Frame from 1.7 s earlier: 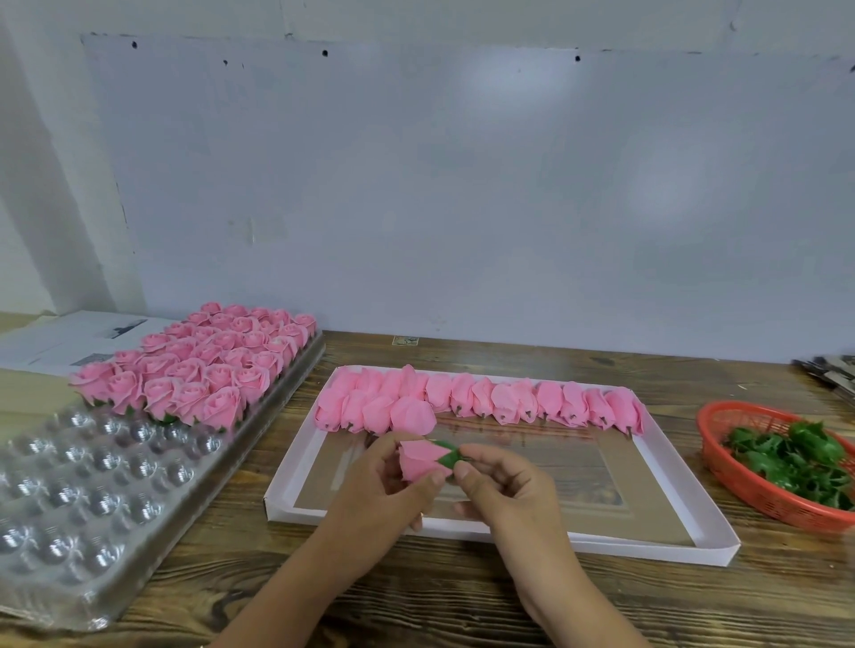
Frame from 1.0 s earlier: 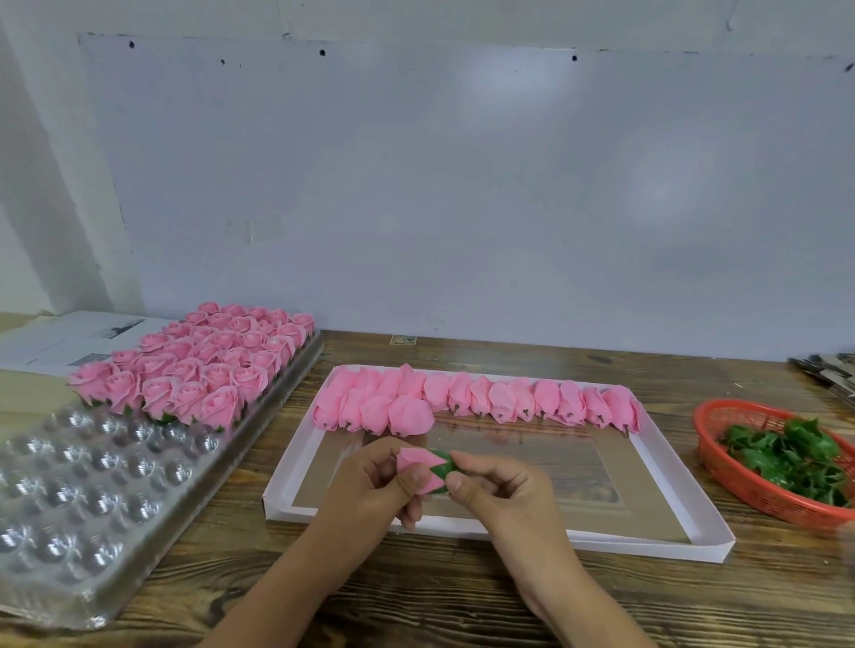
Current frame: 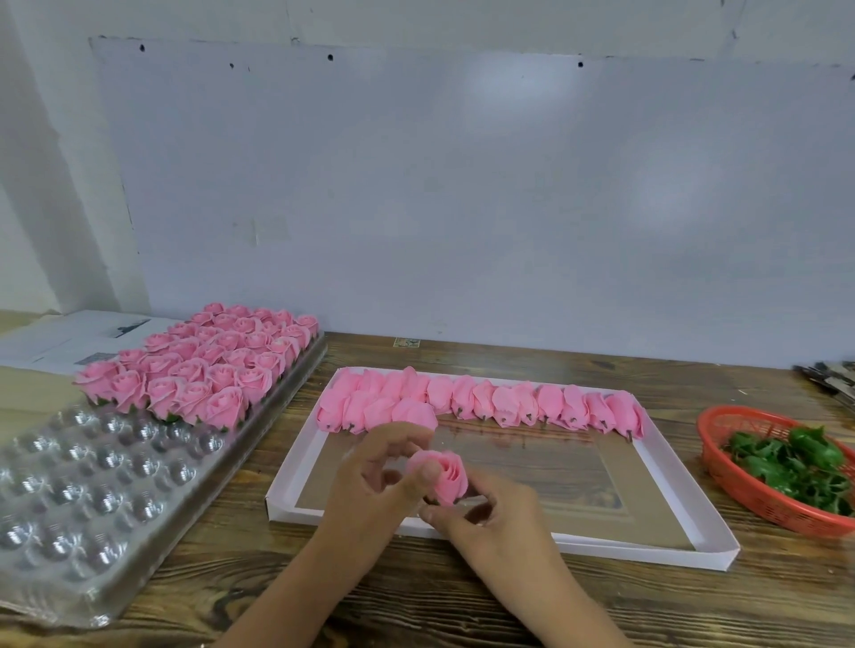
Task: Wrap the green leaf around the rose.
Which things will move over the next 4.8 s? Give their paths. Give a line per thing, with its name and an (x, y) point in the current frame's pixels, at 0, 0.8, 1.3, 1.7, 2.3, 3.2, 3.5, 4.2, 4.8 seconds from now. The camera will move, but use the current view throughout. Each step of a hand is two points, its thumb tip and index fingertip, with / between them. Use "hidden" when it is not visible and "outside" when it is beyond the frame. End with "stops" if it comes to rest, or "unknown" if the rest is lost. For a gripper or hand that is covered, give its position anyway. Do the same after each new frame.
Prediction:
pink rose with green calyx: (440, 477) (445, 487) (459, 466) (444, 493) (437, 493) (427, 497) (440, 483) (449, 468) (397, 427)
left hand: (441, 462)/(433, 429) (448, 469)/(459, 458) (465, 485)/(459, 429) (454, 468)/(466, 457) (434, 451)/(448, 453) (465, 504)/(462, 486) (470, 526)/(462, 452) (463, 506)/(445, 430) (397, 466)/(384, 402)
right hand: (418, 506)/(420, 485) (419, 514)/(426, 500) (437, 495)/(437, 475) (417, 511)/(416, 484) (413, 517)/(416, 497) (423, 522)/(416, 490) (430, 512)/(415, 481) (429, 505)/(429, 495) (425, 501)/(441, 451)

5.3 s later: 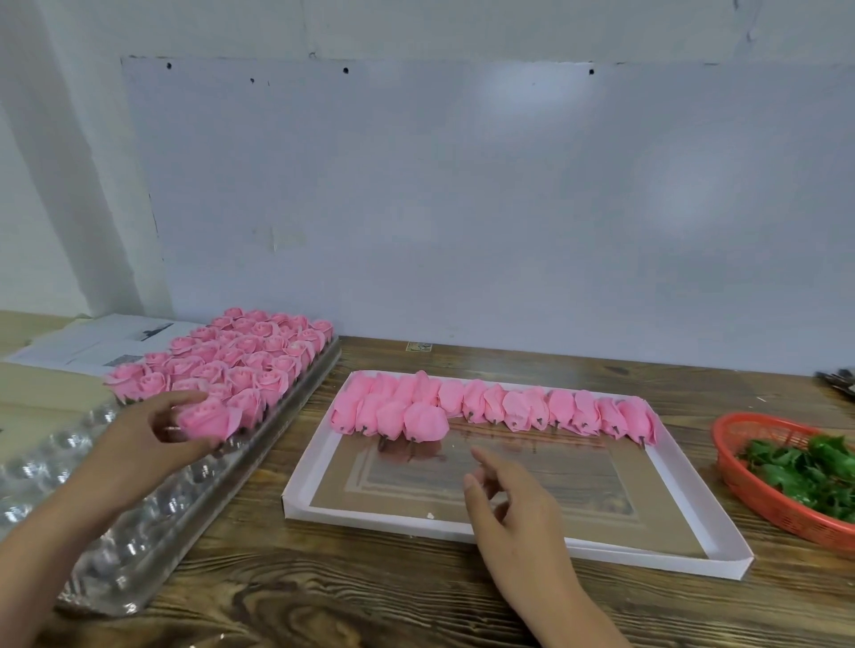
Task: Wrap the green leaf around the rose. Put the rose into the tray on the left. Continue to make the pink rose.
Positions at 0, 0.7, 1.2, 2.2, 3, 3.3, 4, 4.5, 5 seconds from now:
pink rose with green calyx: (207, 420) (228, 424) (227, 430) stops
pink rose: (425, 422) (425, 422) (425, 422) (425, 422) (421, 415) (418, 418) (481, 455) (475, 462) (446, 467)
left hand: (220, 443)/(214, 395) (234, 449)/(227, 396) (226, 455)/(219, 402) (425, 535)/(421, 523) (419, 529)/(407, 537) (420, 530)/(409, 537) (460, 463)/(465, 456) (467, 460)/(459, 437) (494, 490)/(494, 461)
right hand: (465, 483)/(466, 447) (471, 484)/(465, 450) (470, 482)/(466, 452) (468, 489)/(458, 465) (410, 428)/(427, 420) (420, 423)/(430, 420) (478, 476)/(470, 455) (467, 486)/(459, 468) (451, 492)/(426, 479)

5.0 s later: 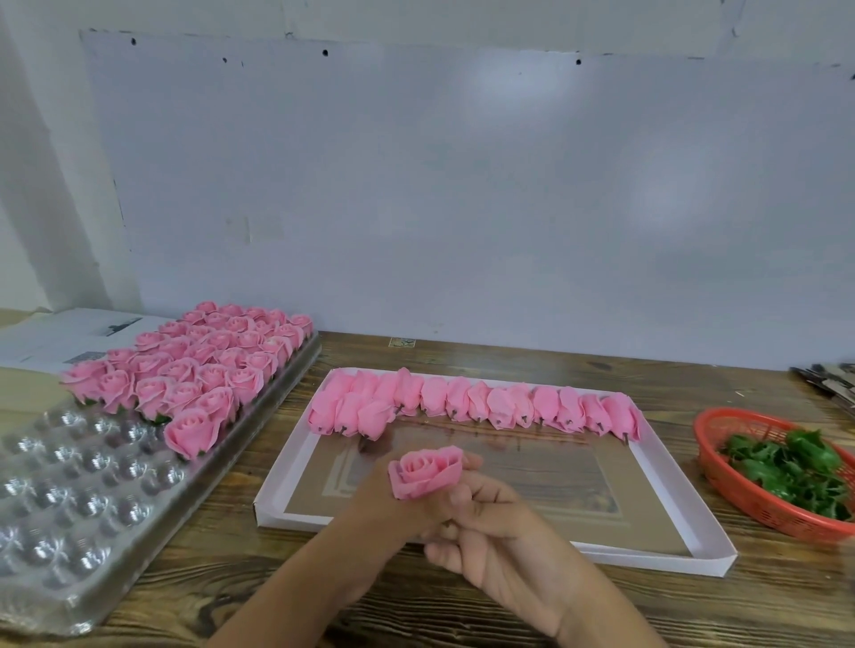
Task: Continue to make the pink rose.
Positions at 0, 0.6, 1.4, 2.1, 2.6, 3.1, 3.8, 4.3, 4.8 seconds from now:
pink rose: (426, 473) (409, 485) (401, 520) (409, 514) (441, 478) (434, 481) (439, 479) stops
left hand: (478, 495)/(477, 462) (451, 467)/(443, 436) (424, 449)/(424, 444) (418, 447)/(415, 443) (466, 502)/(452, 453) (451, 477)/(438, 473) (450, 492)/(445, 454) stops
right hand: (432, 498)/(406, 483) (409, 508)/(390, 504) (405, 499)/(383, 552) (390, 516)/(388, 517) (454, 465)/(446, 461) (448, 459)/(437, 454) (457, 470)/(446, 459) (653, 416)/(638, 399) (734, 456)/(760, 474)

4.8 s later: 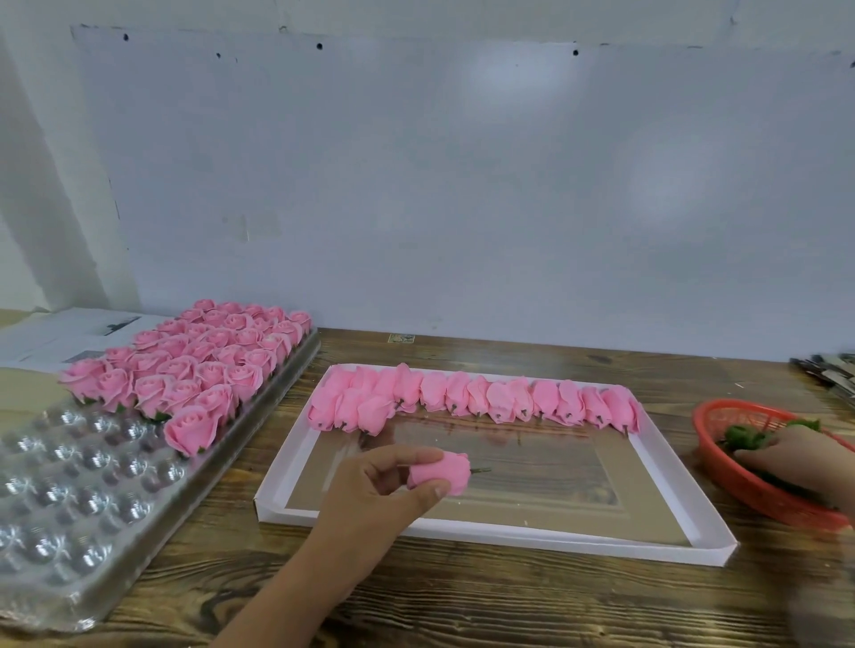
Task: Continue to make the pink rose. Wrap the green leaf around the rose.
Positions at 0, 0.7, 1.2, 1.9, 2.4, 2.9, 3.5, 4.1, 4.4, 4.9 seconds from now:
pink rose: (441, 473) (439, 472) (436, 464) (427, 460) (429, 464) (429, 467) (434, 481) (446, 463) (428, 495) (442, 489)
green leaf calyx: hidden hidden hidden (464, 446) (461, 450) (452, 462) (457, 476) (450, 500) (446, 513) hidden
left hand: (449, 489)/(443, 452) (446, 485)/(444, 450) (443, 477)/(437, 442) (438, 471)/(430, 434) (440, 474)/(434, 440) (444, 478)/(440, 446) (458, 492)/(450, 456) (459, 480)/(447, 439) (444, 461)/(452, 459) (436, 452)/(450, 434)
right hand: (733, 446)/(760, 464) (768, 445)/(774, 447) (710, 368)/(691, 380) (459, 463)/(465, 435) (457, 471)/(459, 435) (465, 470)/(454, 447) (455, 492)/(450, 457) (435, 490)/(430, 455) (421, 523)/(422, 479) (428, 516)/(430, 481)

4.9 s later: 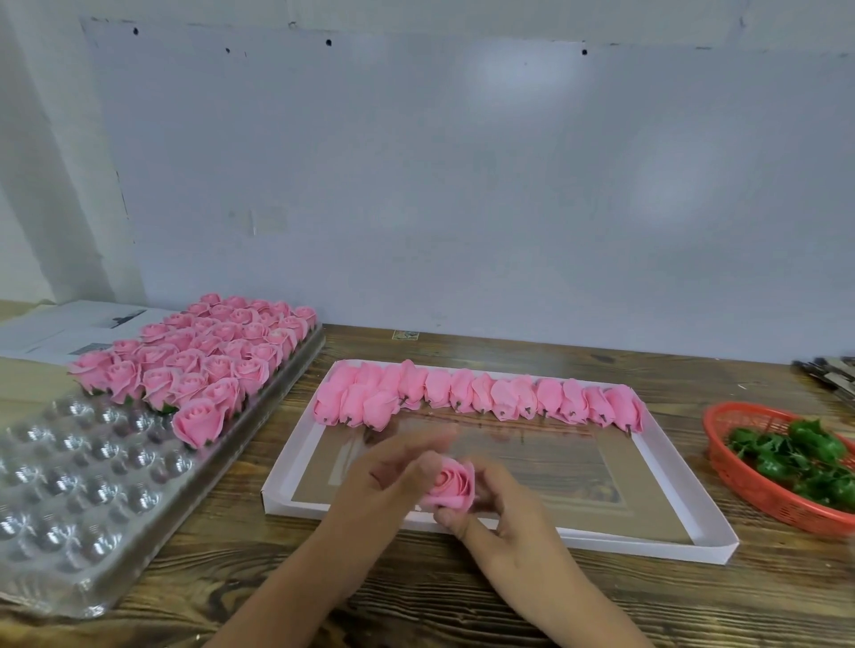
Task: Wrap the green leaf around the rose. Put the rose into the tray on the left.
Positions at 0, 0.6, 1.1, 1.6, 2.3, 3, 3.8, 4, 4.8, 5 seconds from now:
pink rose: (449, 484) (465, 475) (435, 498) (450, 495) (463, 473) (457, 478) (116, 395) (146, 410) (160, 408) (159, 411)
left hand: (445, 447)/(458, 429) (430, 438)/(473, 436) (469, 488)/(474, 489) (448, 453)/(470, 459) (418, 429)/(456, 427) (475, 512)/(473, 452) (137, 416)/(105, 398) (166, 432)/(143, 418) (177, 434)/(156, 418) (176, 439)/(154, 432)
right hand: (434, 511)/(437, 476) (441, 506)/(438, 460) (420, 527)/(419, 471) (425, 513)/(426, 467) (440, 502)/(444, 454) (438, 514)/(453, 476) (482, 492)/(482, 442) stops

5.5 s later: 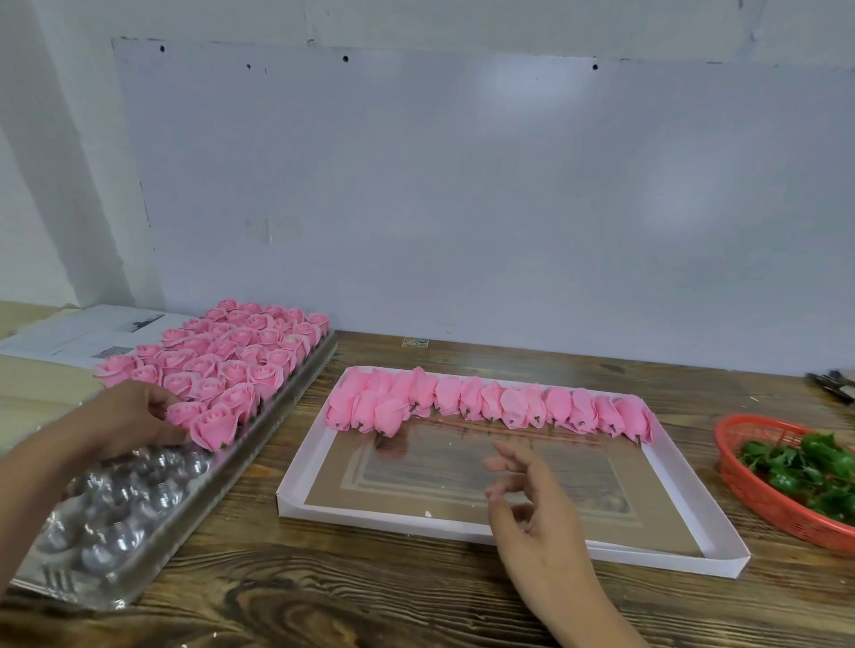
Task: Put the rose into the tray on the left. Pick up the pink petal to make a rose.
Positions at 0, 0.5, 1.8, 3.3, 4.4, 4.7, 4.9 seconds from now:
pink rose: (390, 415) (390, 415) (390, 415) (428, 429) (453, 476) (447, 472) (446, 465)
left hand: (186, 445)/(182, 429) (181, 448)/(185, 426) (410, 514)/(395, 517) (410, 537)/(389, 546) (465, 493)/(467, 458) (456, 480)/(456, 457) (458, 478)/(453, 449)
right hand: (493, 501)/(486, 450) (494, 499)/(488, 449) (449, 533)/(467, 543) (422, 452)/(434, 454) (469, 473)/(448, 452) (448, 488)/(439, 453) (449, 477)/(447, 447)

